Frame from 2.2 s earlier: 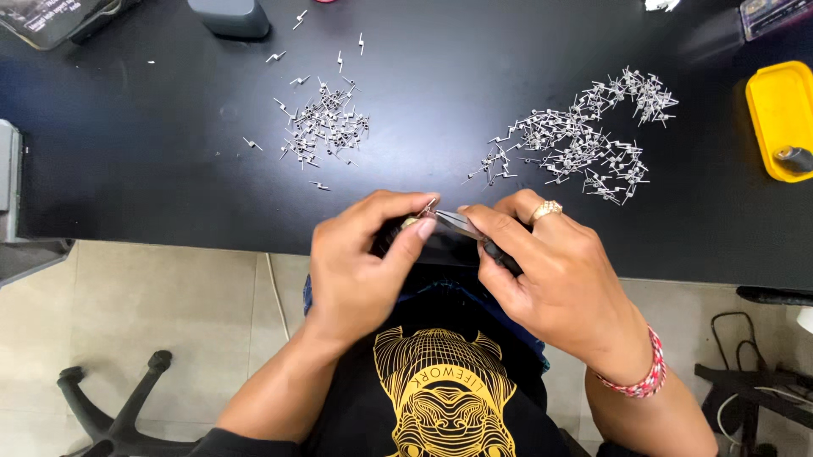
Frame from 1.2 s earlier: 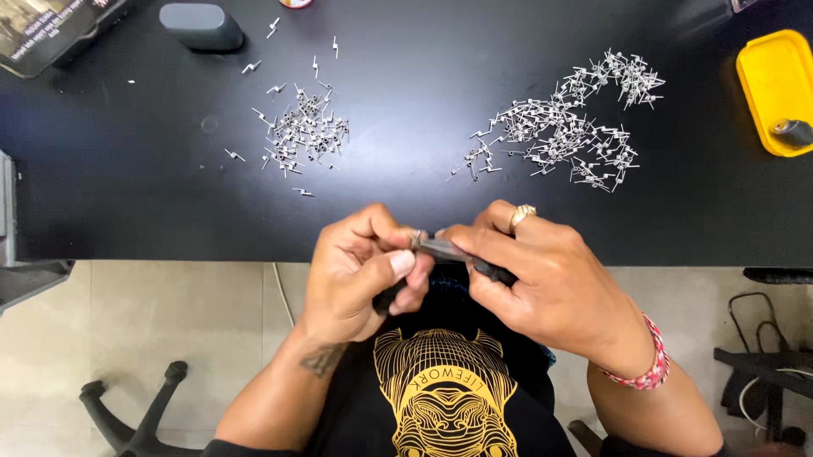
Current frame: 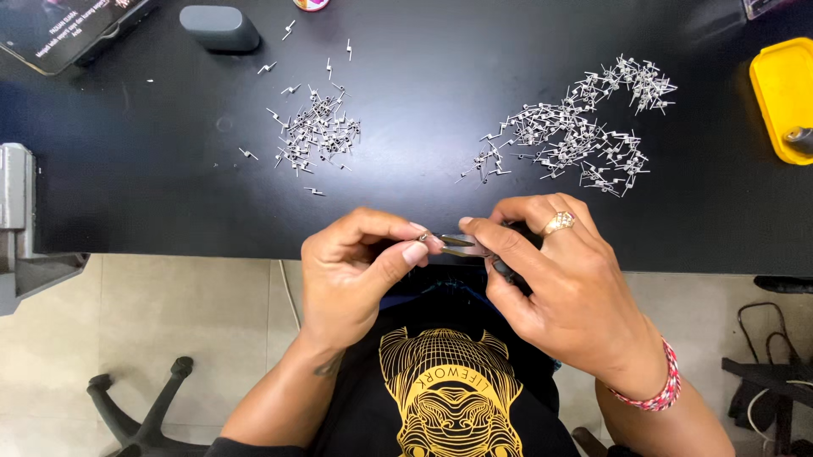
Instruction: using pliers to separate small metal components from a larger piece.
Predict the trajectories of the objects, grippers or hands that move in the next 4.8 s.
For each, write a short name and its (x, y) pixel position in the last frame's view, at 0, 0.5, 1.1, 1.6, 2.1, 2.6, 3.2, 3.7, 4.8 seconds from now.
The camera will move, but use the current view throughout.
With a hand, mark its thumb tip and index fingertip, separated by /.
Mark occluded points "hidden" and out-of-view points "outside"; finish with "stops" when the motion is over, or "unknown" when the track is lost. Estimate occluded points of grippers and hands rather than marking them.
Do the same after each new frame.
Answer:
black-handled needle-nose pliers: (485, 253) (473, 285) (525, 219) (446, 188) (495, 217) (490, 235) (464, 235) (463, 248) (478, 245)
small black tool with a yellowish tip: hidden hidden hidden (369, 221) (404, 252) (394, 261) (390, 272) (371, 241) hidden
small silver metal component: (424, 236) (424, 279) hidden hidden hidden hidden hidden hidden hidden
small silver metal component: hidden hidden hidden hidden (441, 230) (414, 214) (417, 216) (414, 227) (404, 233)
left hand: (423, 245)/(418, 238) (417, 279)/(419, 274) (275, 197)/(253, 177) (378, 225)/(381, 198) (434, 244)/(420, 214) (407, 224)/(410, 217) (410, 236)/(425, 207) (402, 223)/(406, 230) (404, 242)/(396, 194)
right hand: (496, 254)/(466, 226) (489, 270)/(457, 262) (521, 223)/(517, 213) (464, 179)/(451, 176) (450, 229)/(474, 221) (470, 240)/(469, 226) (474, 241)/(448, 222) (474, 254)/(444, 235) (485, 246)/(458, 223)

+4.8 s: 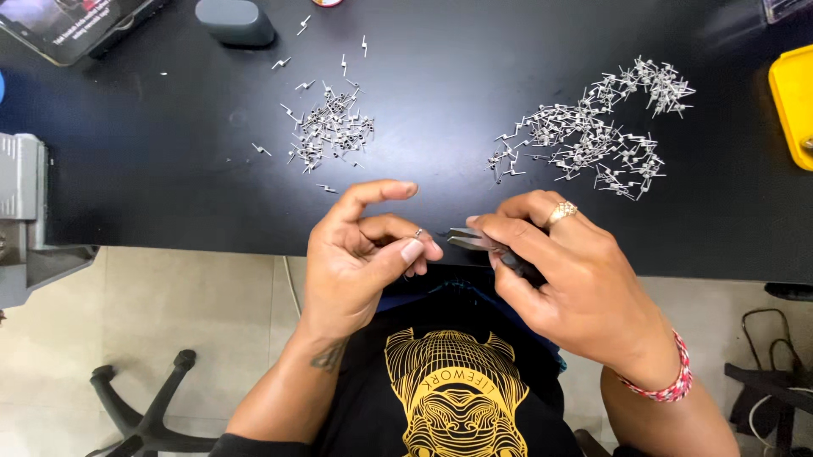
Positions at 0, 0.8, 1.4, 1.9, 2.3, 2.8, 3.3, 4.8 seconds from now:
black-handled needle-nose pliers: (493, 248) (539, 223) (532, 191) (543, 212) (532, 239) (497, 234) (491, 236) (503, 245)
small black tool with a yellowish tip: hidden hidden (420, 231) (428, 253) (432, 255) (411, 264) (405, 231) hidden
small silver metal component: hidden hidden hidden (484, 233) (483, 238) (437, 211) (438, 211) (426, 227)
left hand: (417, 243)/(410, 194) (361, 208)/(353, 205) (430, 232)/(442, 207) (471, 240)/(474, 236) (474, 244)/(475, 237) (429, 219)/(431, 215) (439, 226)/(445, 205) (426, 237)/(417, 187)
right hand: (500, 249)/(473, 225) (525, 225)/(522, 215) (499, 192)/(504, 184) (493, 229)/(515, 221) (497, 239)/(499, 232) (509, 236)/(479, 211) (503, 244)/(478, 219) (511, 246)/(482, 218)

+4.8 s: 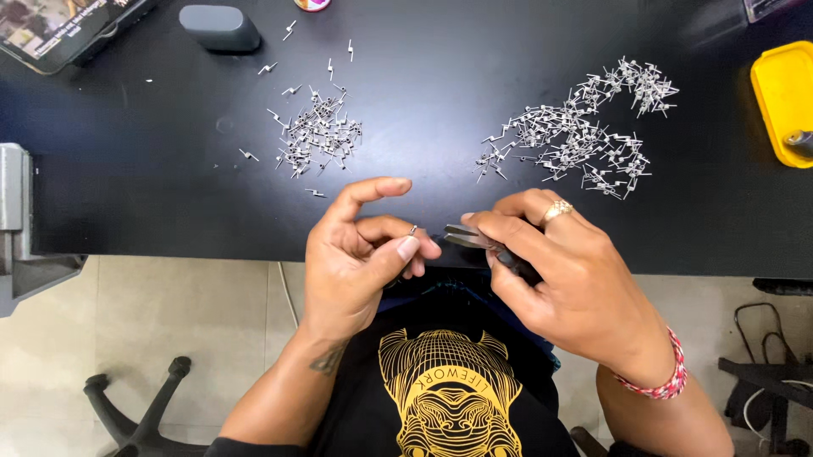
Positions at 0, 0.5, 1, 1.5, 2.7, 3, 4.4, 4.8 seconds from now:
black-handled needle-nose pliers: (490, 246) (465, 273) (512, 252) (456, 229) (512, 238) (488, 249) (466, 258) (465, 266)
small black tool with a yellowish tip: hidden hidden hidden (294, 223) (405, 273) hidden (386, 257) (394, 298)
small silver metal component: (414, 230) (417, 263) hidden hidden hidden hidden hidden hidden
small silver metal component: hidden hidden hidden hidden (454, 258) (409, 225) (414, 236) (417, 250)
left hand: (415, 240)/(405, 190) (414, 268)/(412, 264) (360, 277)/(343, 252) (287, 186)/(293, 176) (444, 264)/(447, 262) (403, 232)/(408, 225) (414, 254)/(401, 231) (410, 267)/(394, 266)
right hand: (498, 248)/(469, 221) (477, 271)/(444, 250) (509, 246)/(490, 239) (469, 237)/(462, 230) (465, 253)/(482, 242) (470, 253)/(457, 232) (478, 265)/(447, 241) (470, 266)/(448, 245)

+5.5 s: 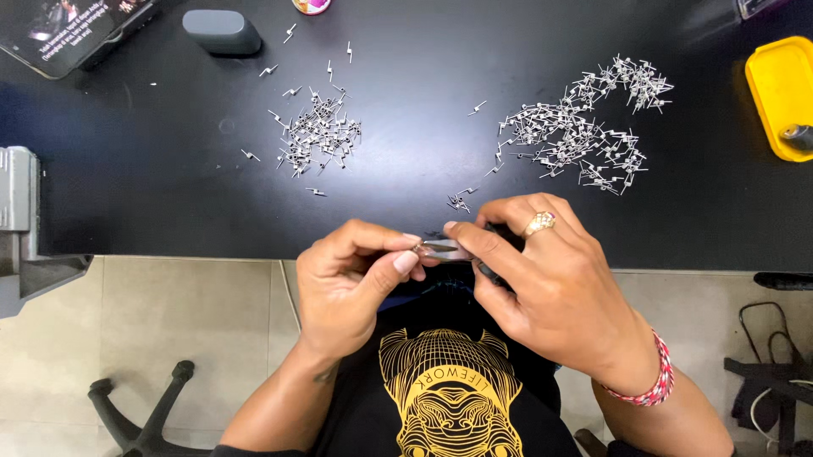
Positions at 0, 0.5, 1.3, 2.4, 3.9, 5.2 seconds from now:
black-handled needle-nose pliers: (465, 255) (462, 292) (507, 260) (515, 204) (466, 237) (467, 248)
small black tool with a yellowish tip: hidden hidden hidden (413, 248) (390, 267) (376, 253)
small silver metal component: (418, 248) (408, 299) hidden hidden hidden hidden
small silver metal component: hidden hidden hidden (459, 226) (413, 214) (418, 227)
left hand: (411, 255)/(411, 247) (393, 299)/(395, 294) (356, 302)/(341, 289) (445, 238)/(450, 232) (403, 222)/(410, 220) (410, 232)/(409, 226)
right hand: (477, 255)/(451, 229) (474, 289)/(448, 263) (508, 263)/(489, 246) (474, 223)/(490, 213) (468, 244)/(445, 212) (472, 250)/(447, 228)

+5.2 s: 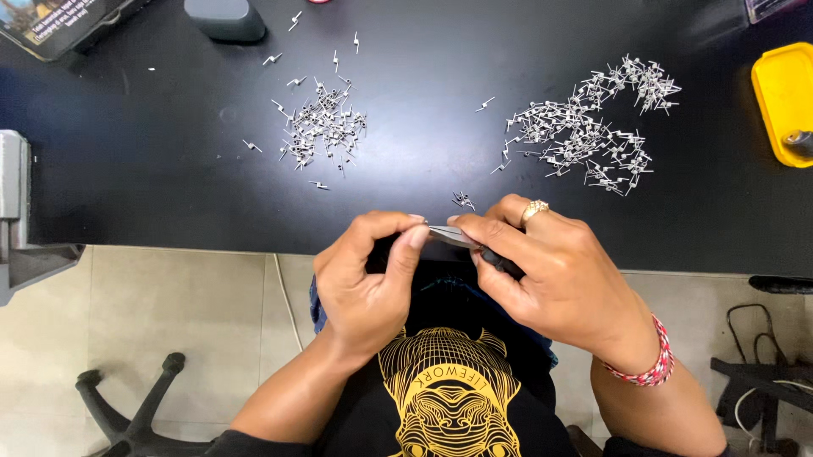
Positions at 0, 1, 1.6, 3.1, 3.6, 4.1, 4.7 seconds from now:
black-handled needle-nose pliers: (474, 248) (481, 254) (463, 255) (538, 195) (514, 227) (479, 234) (480, 253)
small black tool with a yellowish tip: (382, 250) (405, 272) hidden (417, 250) (419, 267) (409, 266) (394, 247)
small silver metal component: (426, 225) (427, 238) (418, 247) hidden hidden hidden hidden
small silver metal component: hidden hidden hidden (471, 227) (449, 223) (434, 214) (430, 230)
left hand: (417, 230)/(416, 224) (417, 242)/(423, 239) (413, 252)/(412, 246) (456, 241)/(461, 232) (439, 228)/(442, 224) (426, 224)/(429, 220) (431, 242)/(422, 226)
right hand: (479, 249)/(454, 226) (490, 258)/(464, 229) (476, 253)/(449, 228) (485, 219)/(506, 203) (489, 238)/(483, 212) (489, 237)/(467, 213) (489, 259)/(464, 234)

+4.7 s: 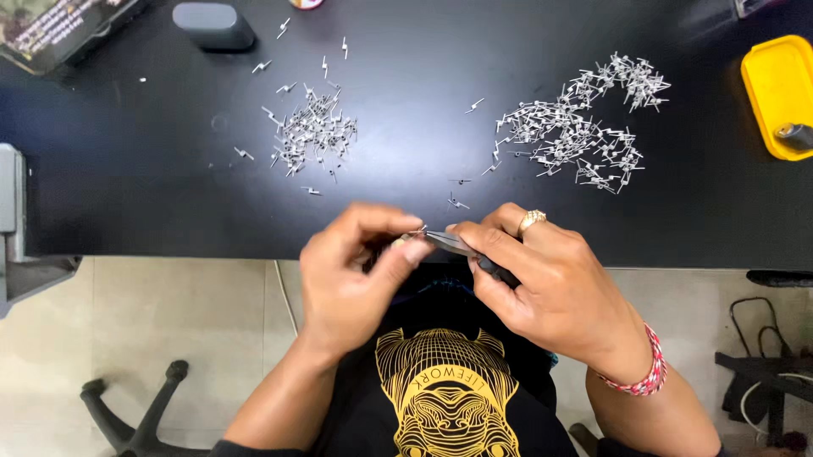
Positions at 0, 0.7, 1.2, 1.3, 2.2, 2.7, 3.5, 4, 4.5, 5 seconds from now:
black-handled needle-nose pliers: (471, 253) (483, 243) (450, 186) (485, 193) (466, 230) (460, 229) (459, 240) (459, 250) (463, 256) (472, 247)
small black tool with a yellowish tip: (385, 249) (386, 264) (323, 206) (383, 223) (377, 261) (383, 262) (374, 242) (367, 246) (395, 290) hidden
small silver metal component: (420, 231) (405, 230) (387, 143) (382, 120) stops
small silver metal component: hidden hidden hidden hidden (400, 209) (408, 215) (403, 219) (405, 228) (413, 241) (405, 235)
left hand: (422, 243)/(412, 227) (396, 236)/(400, 232) (331, 200)/(328, 171) (390, 225)/(394, 200) (390, 218)/(398, 213) (396, 219)/(400, 218) (406, 232)/(405, 210) (400, 241)/(393, 226) (408, 257)/(398, 253) (406, 246)/(402, 236)
right hand: (481, 259)/(454, 234) (487, 250)/(467, 236) (474, 183)/(454, 180) (470, 196)/(461, 187) (470, 234)/(442, 213) (466, 220)/(451, 209) (468, 248)/(448, 226) (467, 258)/(445, 240) (466, 260)/(446, 241) (483, 251)/(454, 227)

